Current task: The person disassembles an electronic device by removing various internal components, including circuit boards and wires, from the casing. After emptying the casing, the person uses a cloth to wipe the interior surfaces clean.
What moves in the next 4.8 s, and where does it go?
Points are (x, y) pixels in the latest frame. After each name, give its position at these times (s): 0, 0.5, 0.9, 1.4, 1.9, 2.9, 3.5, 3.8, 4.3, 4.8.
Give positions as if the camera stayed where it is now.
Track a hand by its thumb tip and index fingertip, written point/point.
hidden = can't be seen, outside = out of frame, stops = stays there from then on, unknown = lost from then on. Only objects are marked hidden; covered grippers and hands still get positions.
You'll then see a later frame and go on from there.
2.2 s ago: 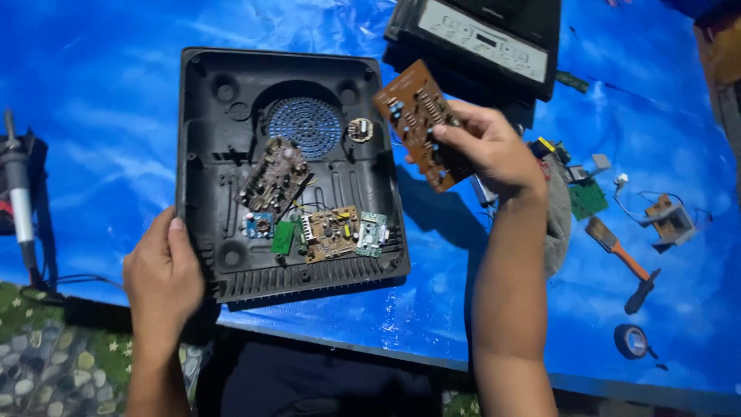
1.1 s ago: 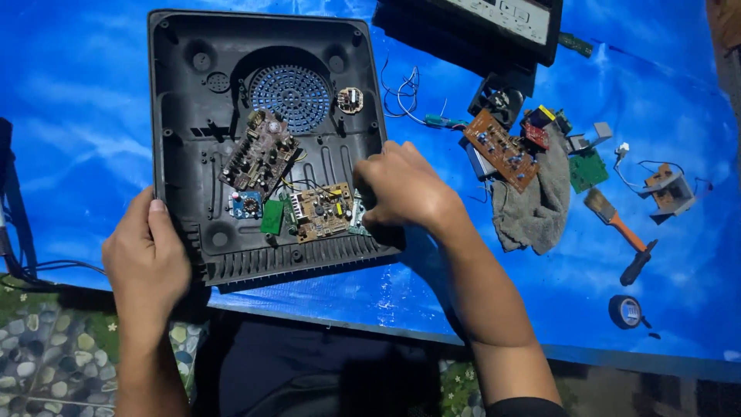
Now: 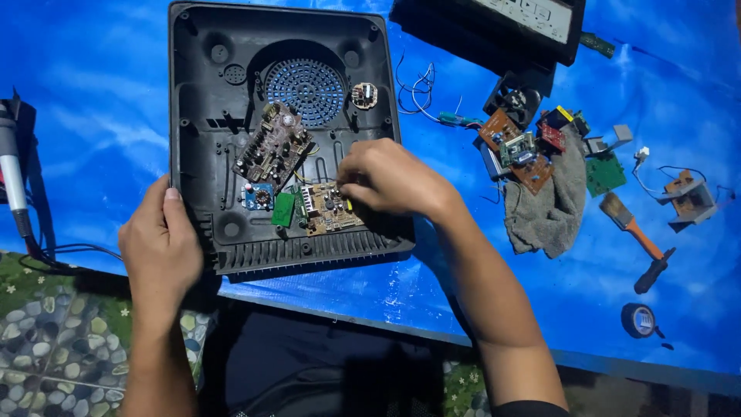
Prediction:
black plastic casing: (289, 139) (288, 138) (288, 138) (282, 142) (279, 138) (283, 136) (282, 134) (283, 135) (284, 134) (273, 135)
thin yellow wire: (300, 178) (300, 178) (300, 178) (300, 178) (300, 178) (300, 165) (343, 116) (430, 93) hidden hidden
thin black wire: (329, 182) (407, 114) (545, 111) (460, 92) hidden hidden hidden hidden hidden hidden
right hand: (344, 189)/(343, 188) (415, 116)/(407, 110) (551, 114)/(546, 118) (465, 93)/(461, 90) (532, 149)/(536, 148) (319, 162)/(304, 159) (366, 118)/(357, 112) (438, 89)/(438, 67) (318, 151)/(263, 99) (325, 159)/(284, 99)

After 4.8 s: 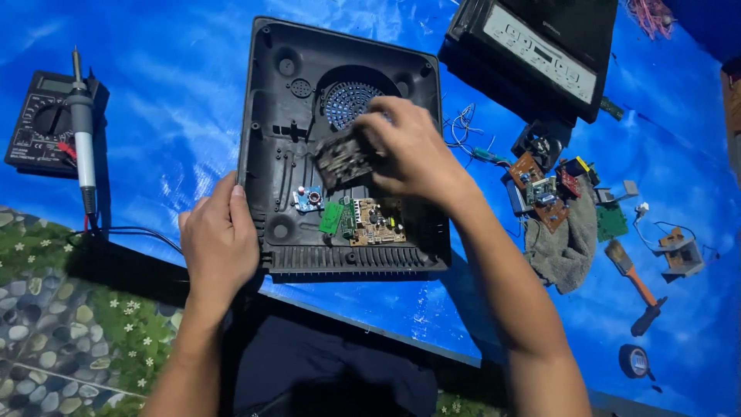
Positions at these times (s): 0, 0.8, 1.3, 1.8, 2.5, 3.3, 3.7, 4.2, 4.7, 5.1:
black plastic casing: (343, 151) (343, 149) (344, 151) (349, 149) (347, 151) (347, 156) (349, 156) stops
tan circuit board with heatsink: (377, 221) (365, 228) (394, 190) (589, 148) (569, 172) stops
dusty dark brown circuit board: (346, 158) (355, 209) (390, 174) (592, 137) (564, 155) stops
small green circuit board: (332, 217) (332, 217) (332, 217) (332, 217) (332, 217) (322, 215) (328, 215) (376, 223) (563, 171) (535, 161)
small blue circuit board: (308, 198) (308, 198) (308, 198) (308, 198) (308, 198) (308, 198) (321, 199) (373, 194) (576, 158) hidden
left hand: (237, 190)/(239, 179) (239, 191)/(241, 180) (238, 188)/(242, 176) (238, 191)/(243, 171) (238, 190)/(247, 173) (241, 186)/(243, 173) (242, 187)/(244, 175) (243, 187)/(246, 176) (241, 191)/(250, 174) (240, 189)/(257, 177)
right hand: (379, 178)/(358, 120) (376, 243)/(372, 178) (387, 215)/(396, 165) (559, 155)/(602, 136) (445, 166)/(466, 109) (322, 219)/(302, 182) (321, 229)/(312, 190) (368, 208)/(362, 188) (584, 164)/(593, 148) (560, 151)/(573, 117)

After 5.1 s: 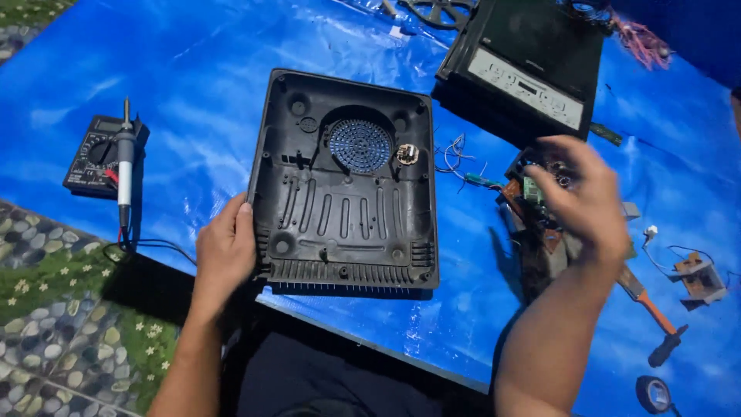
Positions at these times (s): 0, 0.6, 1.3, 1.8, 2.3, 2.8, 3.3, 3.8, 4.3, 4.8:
black plastic casing: (344, 181) (348, 188) (339, 206) (316, 196) (314, 195) (315, 200) (317, 198) (323, 201) (328, 195) (331, 198)
orange-brown circuit board: (530, 214) (530, 214) (530, 214) (530, 214) (530, 217) (539, 209) (542, 203) (545, 235) stops
gray cloth: (544, 261) (544, 261) (594, 262) (634, 262) (603, 276) (603, 276) (603, 276) (593, 254) (646, 246) (431, 112)
left hand: (242, 207)/(260, 198) (253, 199)/(264, 190) (243, 219)/(243, 204) (218, 219)/(218, 208) (217, 221)/(212, 211) (218, 222)/(213, 212) (218, 221)/(218, 210) (230, 220)/(235, 215) (227, 215)/(238, 219) (228, 217)/(242, 215)
right hand: (530, 171)/(540, 140) (457, 209)/(463, 181) (612, 253)/(611, 249) (665, 257)/(665, 258) (508, 236)/(520, 218) (539, 215)/(543, 208) (529, 207)/(538, 192) (571, 259)/(599, 248) (696, 253)/(701, 246) (454, 119)/(447, 106)

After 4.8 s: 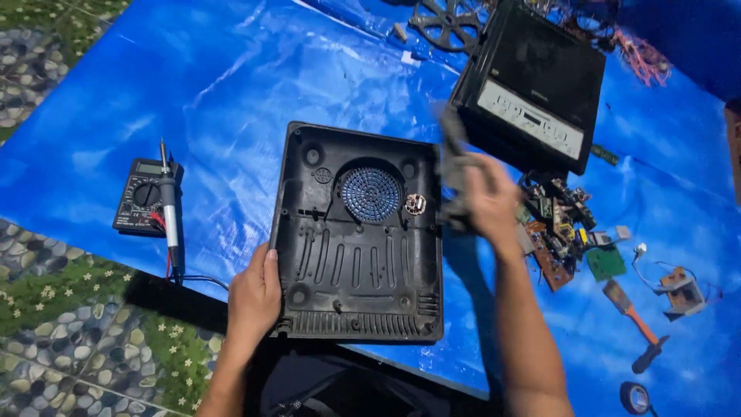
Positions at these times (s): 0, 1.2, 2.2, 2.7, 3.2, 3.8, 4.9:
black plastic casing: (359, 234) (364, 223) (404, 252) (398, 245) (392, 253) (392, 252) (397, 256)
gray cloth: (455, 174) (366, 98) (347, 167) (336, 171) (330, 174) (339, 180) (358, 189)
left hand: (271, 256)/(280, 250) (299, 230)/(316, 237) (332, 251)/(341, 236) (325, 244)/(338, 242) (323, 248)/(331, 240) (330, 245)/(321, 244) (333, 239)/(331, 251)
right hand: (471, 169)/(465, 155) (380, 162)/(357, 129) (359, 198)/(340, 181) (339, 203)/(328, 182) (332, 200)/(322, 181) (334, 178)/(333, 173) (342, 172)/(339, 159)

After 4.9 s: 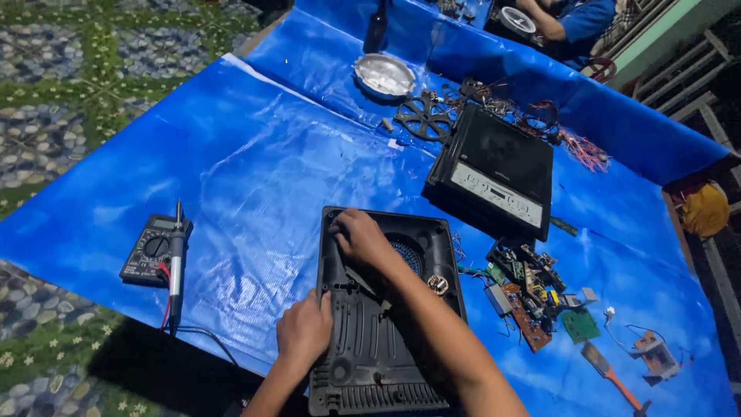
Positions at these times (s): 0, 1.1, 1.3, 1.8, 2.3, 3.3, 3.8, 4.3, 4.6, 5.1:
black plastic casing: (386, 313) (389, 313) (389, 309) (374, 310) (368, 307) (364, 290) (355, 284) (347, 284) (333, 283) (331, 284)
gray cloth: (351, 249) (336, 246) (353, 243) (480, 295) (476, 316) (501, 313) (505, 302) (510, 304) (514, 313) (524, 312)
left hand: (326, 295)/(322, 308) (328, 295)/(323, 308) (328, 294)/(322, 307) (311, 301)/(307, 303) (305, 297)/(303, 302) (315, 290)/(309, 274) (292, 283)/(300, 275) (287, 287)/(302, 286) (270, 289)/(285, 282) (265, 290)/(283, 290)
right hand: (337, 234)/(335, 223) (336, 248)/(329, 240) (353, 244)/(340, 234) (517, 261)/(517, 253) (494, 281)/(507, 265) (436, 300)/(431, 286) (486, 305)/(517, 283) (504, 311)/(536, 296) (558, 311)/(559, 303) (547, 320)/(554, 313)

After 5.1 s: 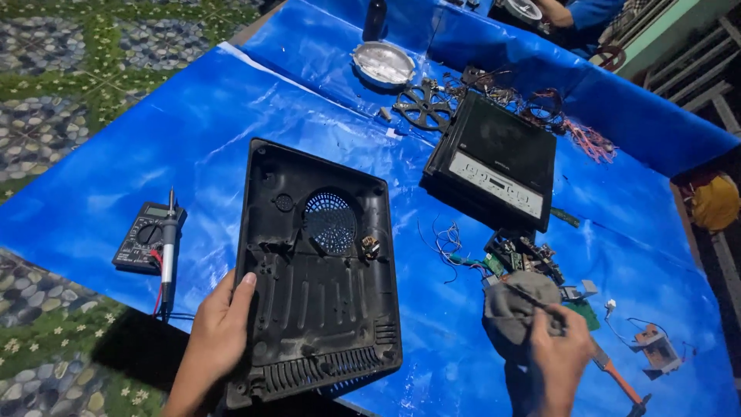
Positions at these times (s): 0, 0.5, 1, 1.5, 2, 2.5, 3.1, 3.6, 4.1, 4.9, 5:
black plastic casing: (318, 272) (337, 268) (371, 293) (373, 314) (362, 317) (361, 310) (363, 306) stops
gray cloth: (519, 305) (491, 251) (377, 206) (368, 242) (354, 250) (329, 230) (334, 221) (353, 223) (366, 211) (415, 234) (416, 232)
left hand: (249, 276)/(269, 278) (281, 269)/(273, 222) (334, 273)/(332, 227) (314, 291)/(314, 258) (295, 303)/(283, 281) (285, 305)/(286, 274) stops
right hand: (542, 313)/(549, 306) (510, 258)/(519, 250) (354, 236)/(347, 225) (360, 271)/(355, 258) (359, 279)/(349, 251) (335, 251)/(326, 232) (344, 234)/(334, 222) (369, 226)/(364, 219) (369, 236)/(366, 226) (413, 245)/(412, 244) (409, 244)/(405, 238)

